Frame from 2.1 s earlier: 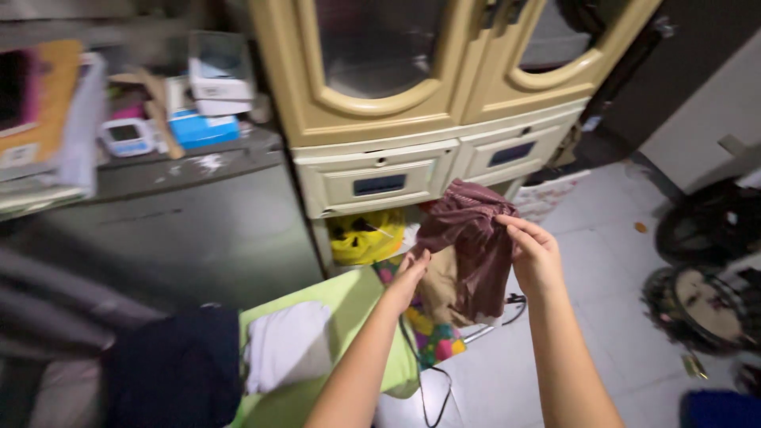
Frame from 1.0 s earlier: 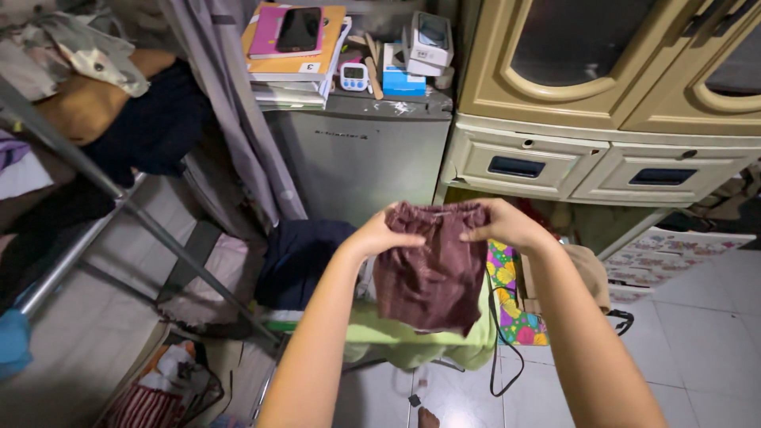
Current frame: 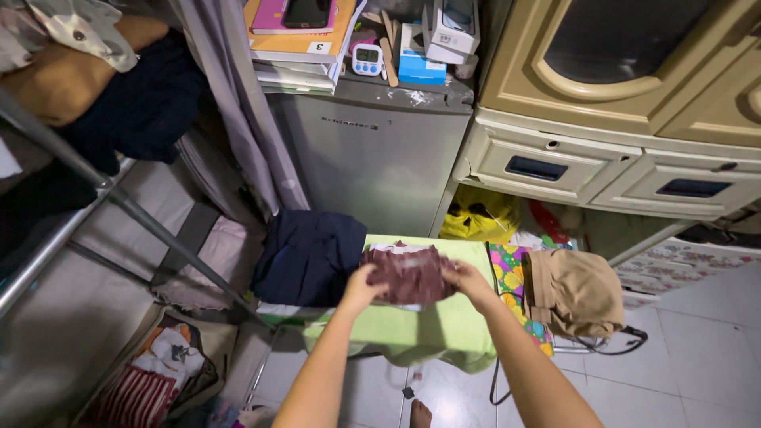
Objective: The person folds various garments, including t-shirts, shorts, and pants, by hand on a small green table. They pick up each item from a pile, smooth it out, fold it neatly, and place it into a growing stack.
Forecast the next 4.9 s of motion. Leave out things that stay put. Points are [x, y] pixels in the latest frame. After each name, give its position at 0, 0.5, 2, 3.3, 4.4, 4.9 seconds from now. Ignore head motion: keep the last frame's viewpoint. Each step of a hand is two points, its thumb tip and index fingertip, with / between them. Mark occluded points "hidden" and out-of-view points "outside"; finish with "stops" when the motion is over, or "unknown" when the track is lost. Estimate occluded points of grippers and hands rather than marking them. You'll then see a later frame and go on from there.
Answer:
maroon striped shorts: [408, 275] [402, 269] [474, 262] [494, 252] [513, 252] [494, 269]
black power cord: [496, 383] [496, 383] [500, 338] [621, 349] [604, 359] [604, 359]
left hand: [386, 287]/[377, 267] [376, 287]/[359, 286] [460, 267]/[454, 242] [485, 255]/[489, 231] [468, 267]/[475, 242] [469, 289]/[461, 283]
right hand: [445, 272]/[444, 264] [431, 279]/[433, 283] [488, 321]/[488, 315] [531, 284]/[531, 279] [546, 265]/[558, 254] [515, 277]/[519, 269]

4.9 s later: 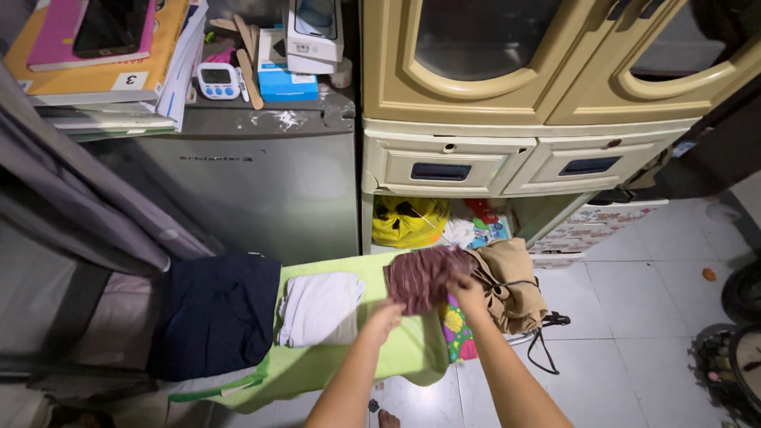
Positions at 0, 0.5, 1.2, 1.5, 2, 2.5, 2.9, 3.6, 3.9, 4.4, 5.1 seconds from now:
maroon striped shorts: [426, 278] [449, 286] [434, 294] [443, 300] stops
folded white garment: [321, 309] [321, 309] [321, 309] [321, 309] [320, 307] [312, 313] [315, 320] [208, 330] [167, 341] [178, 279] [110, 249]
folded navy garment: [218, 315] [218, 315] [218, 315] [218, 315] [218, 315] [218, 315] [218, 315] [218, 315] [218, 315] [212, 291] [162, 288]
gray Nike t-shirt: [204, 384] [204, 384] [204, 384] [204, 384] [204, 384] [204, 384] [204, 384] [204, 384] [204, 384] [204, 384] [228, 314]
left hand: [405, 303]/[399, 296] [425, 310]/[419, 300] [418, 330]/[414, 303] [359, 313]/[363, 299] [329, 346]/[314, 319] [253, 362]/[246, 332] [232, 357]/[238, 329] [202, 383]/[177, 346] [226, 380]/[217, 333] [202, 314]/[186, 297] [150, 281]/[124, 268]
right hand: [447, 283]/[451, 272] [440, 330]/[446, 310] [423, 338]/[438, 319] [388, 323]/[390, 305] [337, 314]/[337, 314] [339, 310]/[346, 297] [348, 321]/[364, 307] [272, 335]/[282, 322] [269, 334]/[276, 329] [278, 342]/[276, 340] [308, 293]/[299, 289]

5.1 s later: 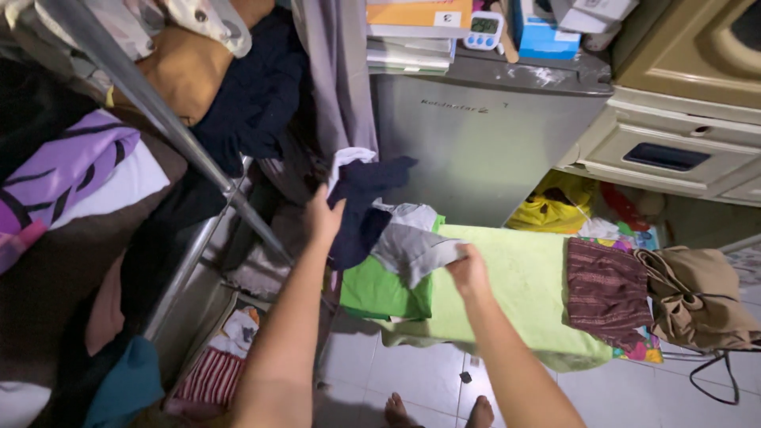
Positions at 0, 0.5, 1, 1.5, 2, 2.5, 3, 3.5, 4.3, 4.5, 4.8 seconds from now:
folded white garment: [350, 160] [360, 157] [495, 190] [490, 203] [535, 168] outside outside outside [593, 17] stops
folded navy garment: [361, 207] [383, 211] [511, 236] [547, 172] [472, 126] outside outside outside outside [505, 15] [505, 15]
gray Nike t-shirt: [411, 244] [494, 270] [507, 276] stops
left hand: [345, 199]/[325, 184] [367, 194]/[346, 182] [475, 253]/[492, 214] [430, 206]/[449, 200] [494, 182]/[460, 140] outside outside [540, 11]/outside [474, 19]/outside [474, 43]/[495, 8] [467, 122]/[479, 113]
right hand: [463, 245]/[452, 240] [556, 269]/[580, 265] [544, 176]/[494, 181] [527, 195]/[513, 193] [570, 155]/[552, 157] outside outside [629, 23]/outside [601, 62]/[594, 6] [590, 75]/[579, 25] [564, 125]/[553, 80]

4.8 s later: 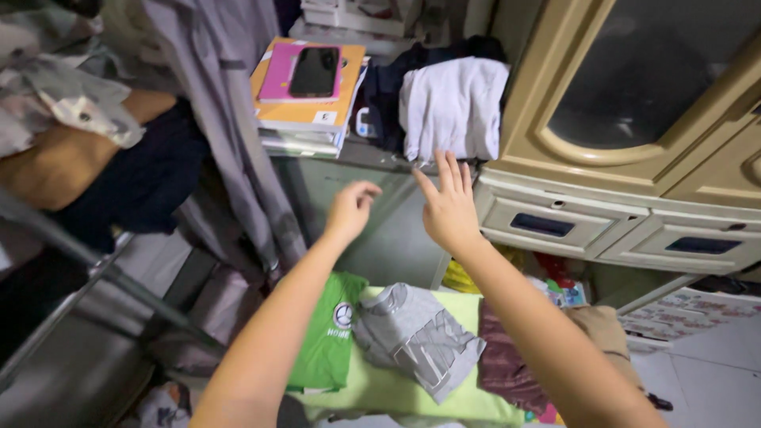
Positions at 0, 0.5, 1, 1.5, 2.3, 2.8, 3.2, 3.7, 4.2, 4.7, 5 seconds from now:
gray Nike t-shirt: [416, 339] [416, 339] [417, 337] [408, 324] [433, 336] [446, 341] [435, 343] [426, 338] [440, 313] [409, 330] [410, 323]
left hand: [366, 199]/[376, 192] [365, 300]/[368, 294] [398, 365]/[390, 345] [381, 347]/[387, 352] [391, 335]/[383, 325] [403, 308]/[403, 301] [383, 355]/[373, 348] [413, 355]/[410, 359] [407, 296]/[398, 278] [387, 365]/[365, 352] [399, 342]/[395, 334]
right hand: [434, 205]/[417, 170] [416, 321]/[415, 289] [444, 367]/[471, 354] [442, 344]/[448, 325] [468, 413]/[458, 390] [490, 390]/[487, 371] [490, 389]/[496, 375] [463, 381]/[458, 383] [447, 374]/[463, 341] [441, 396]/[454, 380] [441, 355]/[440, 364]

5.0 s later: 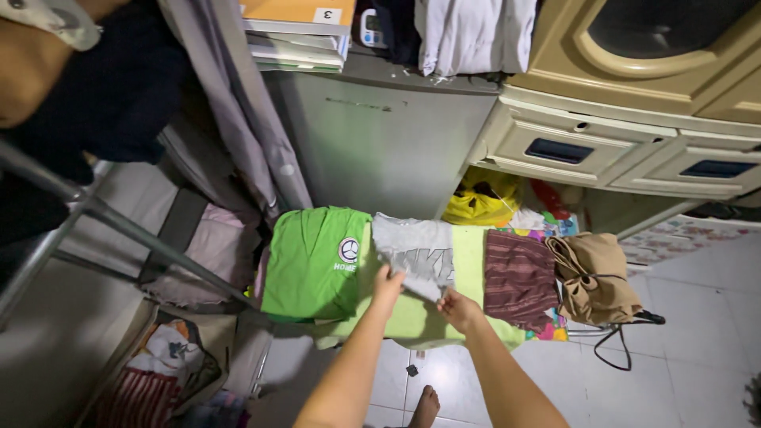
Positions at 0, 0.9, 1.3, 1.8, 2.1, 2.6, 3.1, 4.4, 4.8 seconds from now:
gray Nike t-shirt: [415, 253] [400, 269] stops
bright green logo t-shirt: [314, 263] [309, 262] [314, 244] [297, 233] [293, 227] [289, 221] [292, 205] [307, 264] [307, 264]
folded cream cloth: hidden hidden [330, 290] [325, 277] [324, 278] [317, 274] [339, 222] [413, 264] [412, 258]
folded dark green garment: hidden hidden [295, 316] [295, 316] [295, 316] [280, 317] [308, 257] [375, 271] [373, 263]
left hand: [404, 271]/[400, 265] [328, 302]/[330, 300] [289, 254]/[283, 251] [272, 249]/[269, 236] [265, 242]/[261, 226] [253, 236]/[252, 219] [256, 217]/[262, 207] [388, 288]/[368, 281] [390, 279]/[369, 257]
right hand: [445, 283]/[445, 291] [385, 322]/[389, 303] [355, 315]/[354, 302] [332, 293]/[342, 282] [330, 291]/[343, 286] [316, 289]/[324, 284] [359, 220]/[355, 220] [439, 300]/[441, 296] [422, 293]/[433, 281]

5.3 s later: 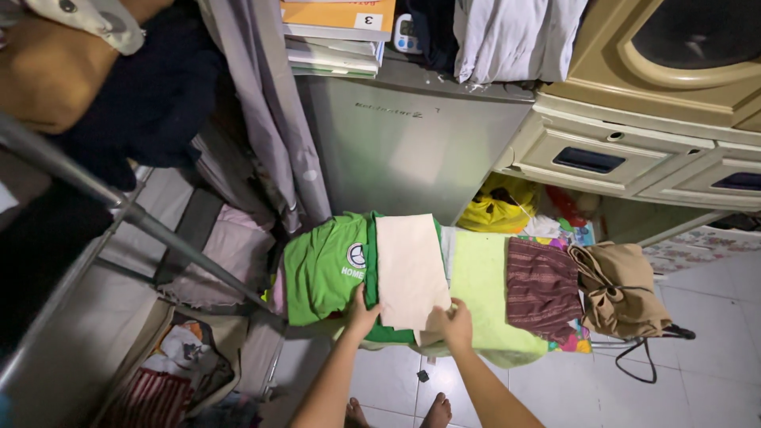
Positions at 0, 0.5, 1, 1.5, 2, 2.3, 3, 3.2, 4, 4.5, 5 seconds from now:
folded cream cloth: [411, 271] [414, 274] [423, 283] [419, 277] [406, 286] stops
folded dark green garment: [373, 276] [373, 274] [380, 274] [377, 274] [350, 332] stops
black t-shirt with white lettering: hidden hidden hidden hidden hidden outside outside outside outside [376, 151] [441, 187]
left hand: [384, 304]/[363, 280] [389, 302]/[368, 280] [390, 309]/[380, 280] [377, 301]/[376, 275] [380, 320]/[382, 292] [325, 277]/[323, 249] outside outside outside [282, 262]/[274, 217] [398, 223]/[426, 233]
right hand: [437, 308]/[452, 301] [436, 307]/[451, 303] [444, 324]/[455, 324] [429, 314]/[445, 285] [390, 324]/[397, 287] [331, 273]/[334, 227] outside outside outside [378, 121]/[363, 129] [445, 197]/[455, 181]

